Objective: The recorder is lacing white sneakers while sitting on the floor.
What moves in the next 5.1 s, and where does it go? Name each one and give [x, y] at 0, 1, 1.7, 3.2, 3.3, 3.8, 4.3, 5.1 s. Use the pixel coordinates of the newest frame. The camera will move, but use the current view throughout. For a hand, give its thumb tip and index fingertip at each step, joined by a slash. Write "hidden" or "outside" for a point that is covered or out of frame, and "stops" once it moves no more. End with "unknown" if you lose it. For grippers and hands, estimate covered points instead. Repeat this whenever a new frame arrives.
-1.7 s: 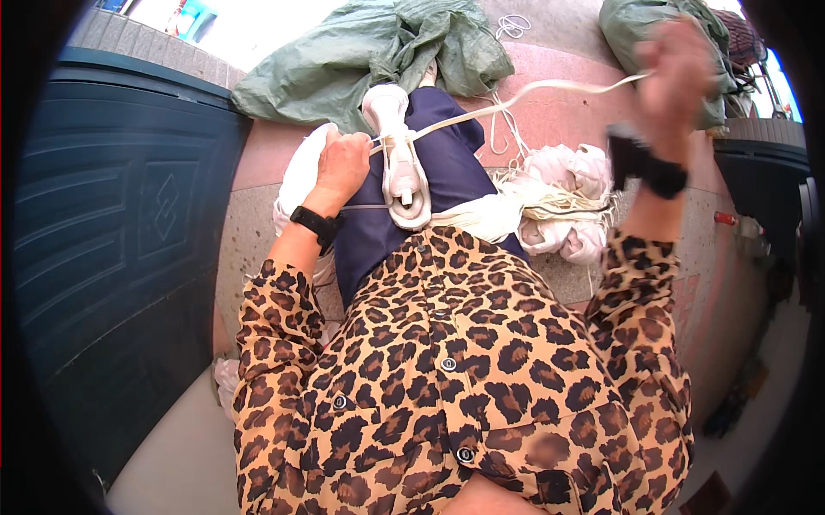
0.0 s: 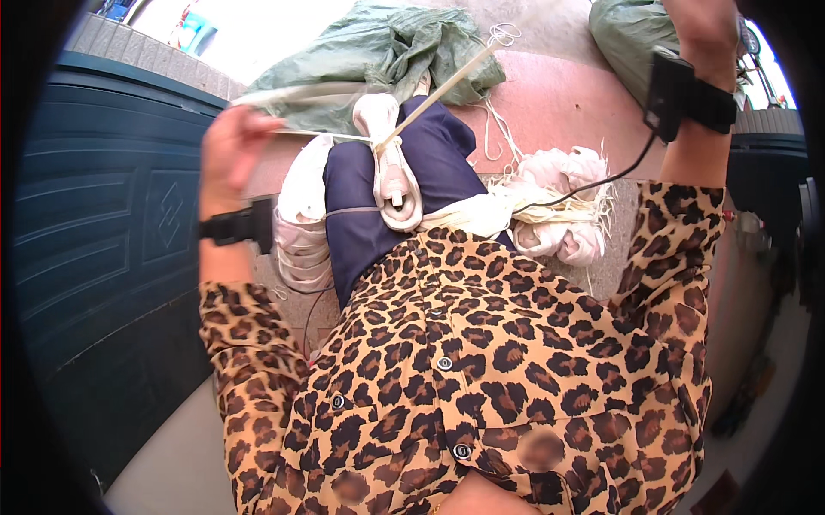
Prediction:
flat white shoelace: [402, 127] [366, 148] [382, 146] [406, 140] [406, 140] [404, 112] [460, 112] [425, 142]
left hand: [246, 103]/[251, 113] [152, 162]/[149, 158] [361, 169]/[366, 175] [388, 132]/[383, 127] [398, 123]/[393, 112] [407, 107]/[398, 94] [381, 123]/[381, 114] [360, 149]/[357, 158]

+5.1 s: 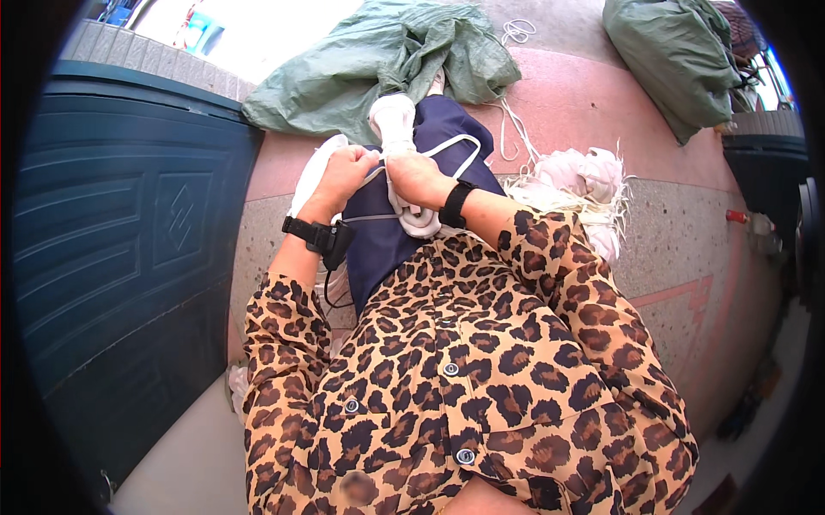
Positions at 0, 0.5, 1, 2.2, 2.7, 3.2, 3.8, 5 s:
flat white shoelace: [438, 148] [408, 154] [470, 144] [359, 166] [417, 157] [421, 156] [414, 152] [414, 150]
left hand: [375, 156]/[373, 165] [364, 154]/[363, 160] [385, 149]/[390, 149] [156, 145]/[167, 143] [397, 163]/[397, 159] [387, 171]/[384, 172] [388, 170]/[386, 172] [407, 159]/[395, 164]
right hand: [395, 178]/[396, 179] [470, 104]/[472, 122] [762, 109]/[761, 109] [436, 158]/[430, 160] [447, 162]/[454, 162] [460, 154]/[464, 156] [424, 172]/[417, 151] [422, 159]/[417, 132]

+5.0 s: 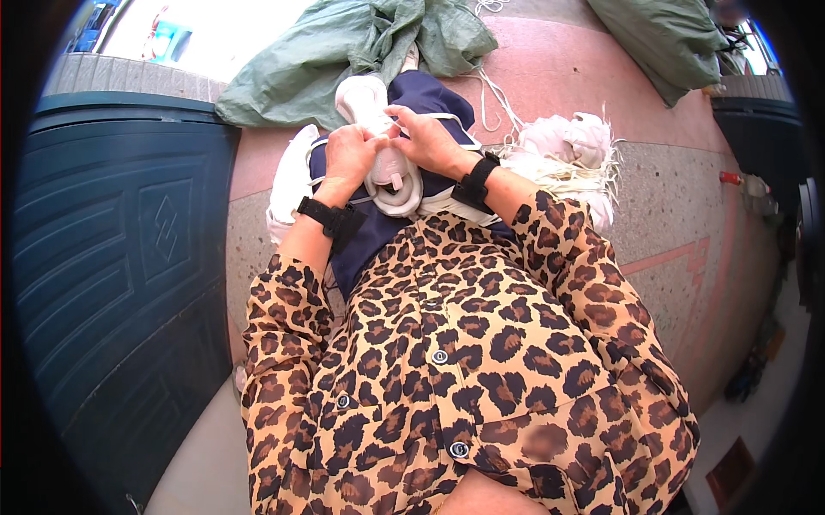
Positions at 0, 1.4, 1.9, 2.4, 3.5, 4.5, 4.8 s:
flat white shoelace: [387, 129] [377, 144] [373, 142] [380, 145] [359, 148] [383, 140] [376, 136]
left hand: [381, 139]/[369, 145] [379, 177]/[385, 163] [357, 143]/[354, 119] [197, 233]/[200, 231] [337, 156]/[335, 148] [370, 142]/[370, 139] [369, 146]/[368, 146]
right hand: [395, 138]/[388, 111] [385, 146]/[384, 146] [382, 150]/[373, 141] [554, 133]/[549, 130] [392, 134]/[385, 122] [394, 106]/[388, 105] [377, 126]/[370, 122]

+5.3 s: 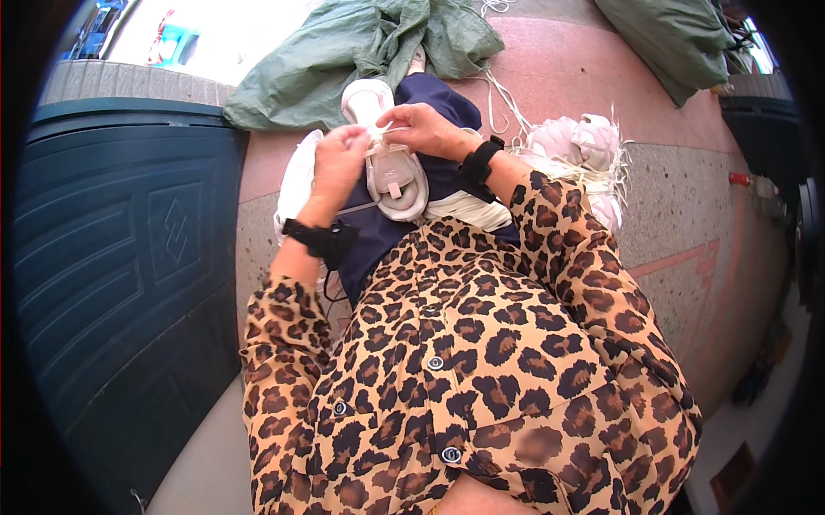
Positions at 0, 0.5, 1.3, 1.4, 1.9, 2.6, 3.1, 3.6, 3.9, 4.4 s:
flat white shoelace: [379, 136] [356, 154] [391, 144] [394, 143] [391, 142] [390, 141] [436, 129] [402, 108] [419, 111] [387, 147]
left hand: [362, 136]/[361, 130] [152, 209]/[151, 190] [365, 162]/[365, 166] [364, 163]/[364, 164] [372, 160]/[364, 165] [372, 166]/[365, 164] [420, 135]/[416, 109] [400, 96]/[389, 76] [417, 125]/[403, 99] [359, 149]/[355, 125]
right hand: [387, 139]/[380, 127] [392, 109]/[399, 109] [430, 140]/[434, 144] [430, 141]/[434, 142] [423, 140]/[426, 139] [419, 144]/[423, 141] [410, 158]/[407, 152] [402, 148]/[397, 142] [446, 19]/[443, 17] [457, 35]/[442, 58]

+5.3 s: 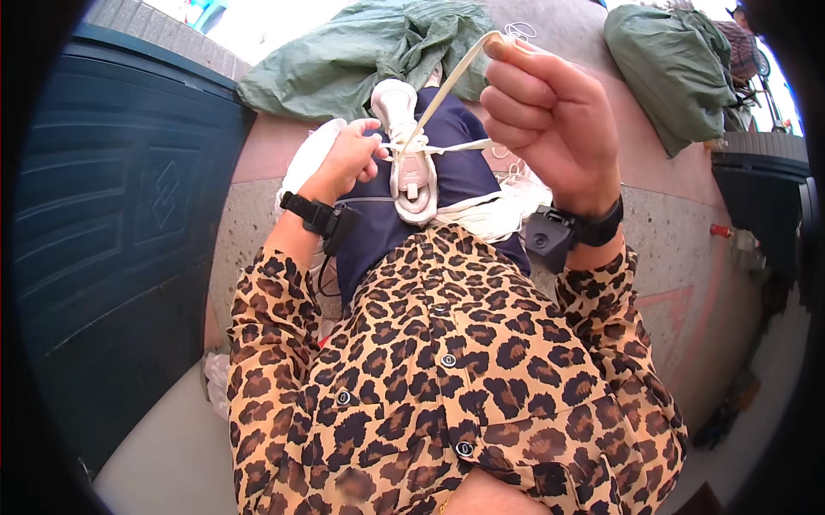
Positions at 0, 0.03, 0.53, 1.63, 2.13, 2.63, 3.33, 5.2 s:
white sneaker upper with laces: [407, 154] [408, 154] [409, 153] [404, 152] [404, 152] [410, 148] [409, 151] [393, 141]
flat white shoelace: [416, 135] [417, 134] [433, 115] [406, 149] [405, 144] [411, 141] [411, 141] hidden
white unlaced sneaker upper: [309, 157] [309, 157] [309, 157] [309, 157] [309, 157] [309, 157] [309, 157] [292, 133]
left hand: [381, 139]/[375, 126] [383, 140]/[378, 127] [441, 156]/[447, 156] [369, 171]/[368, 171] [385, 170]/[384, 171] [396, 174]/[393, 162] [401, 172]/[397, 172] [259, 163]/[260, 175]
right hand: [510, 57]/[502, 68] [525, 51]/[513, 59] [498, 39]/[466, 37] [439, 159]/[436, 155] [431, 163]/[430, 159] [434, 162]/[439, 152] [433, 165]/[432, 165] [381, 140]/[374, 163]

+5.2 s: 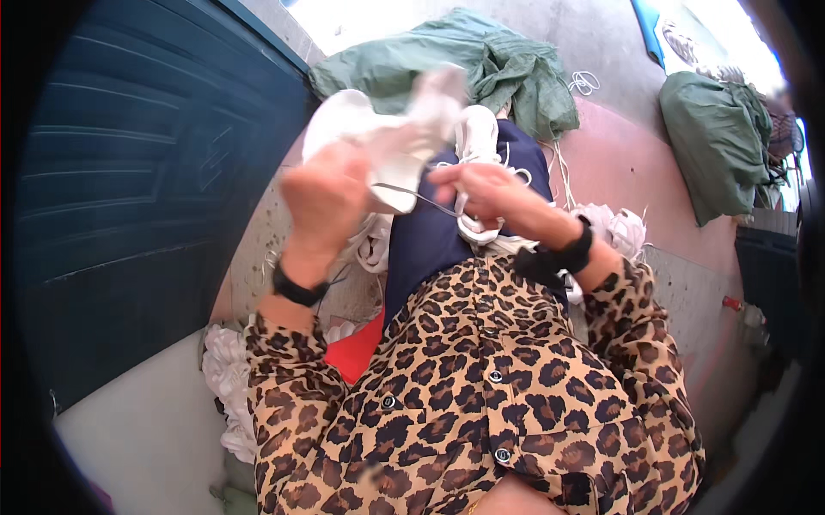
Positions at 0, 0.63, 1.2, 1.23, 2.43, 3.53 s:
white unlaced sneaker upper: [384, 142] [484, 179] [501, 163] [499, 161] [466, 166] [470, 166]
white unlaced sneaker upper: hidden [371, 161] [352, 178] stops
left hand: [343, 162]/[340, 172] [395, 190]/[396, 191] [469, 230]/[478, 197] [468, 229]/[478, 198] [446, 230]/[453, 208] [462, 226]/[485, 212]
right hand: [470, 171]/[454, 188] [520, 180]/[508, 185] [544, 145]/[531, 144] [544, 145]/[531, 144] [503, 174]/[488, 185] [568, 174]/[566, 167]

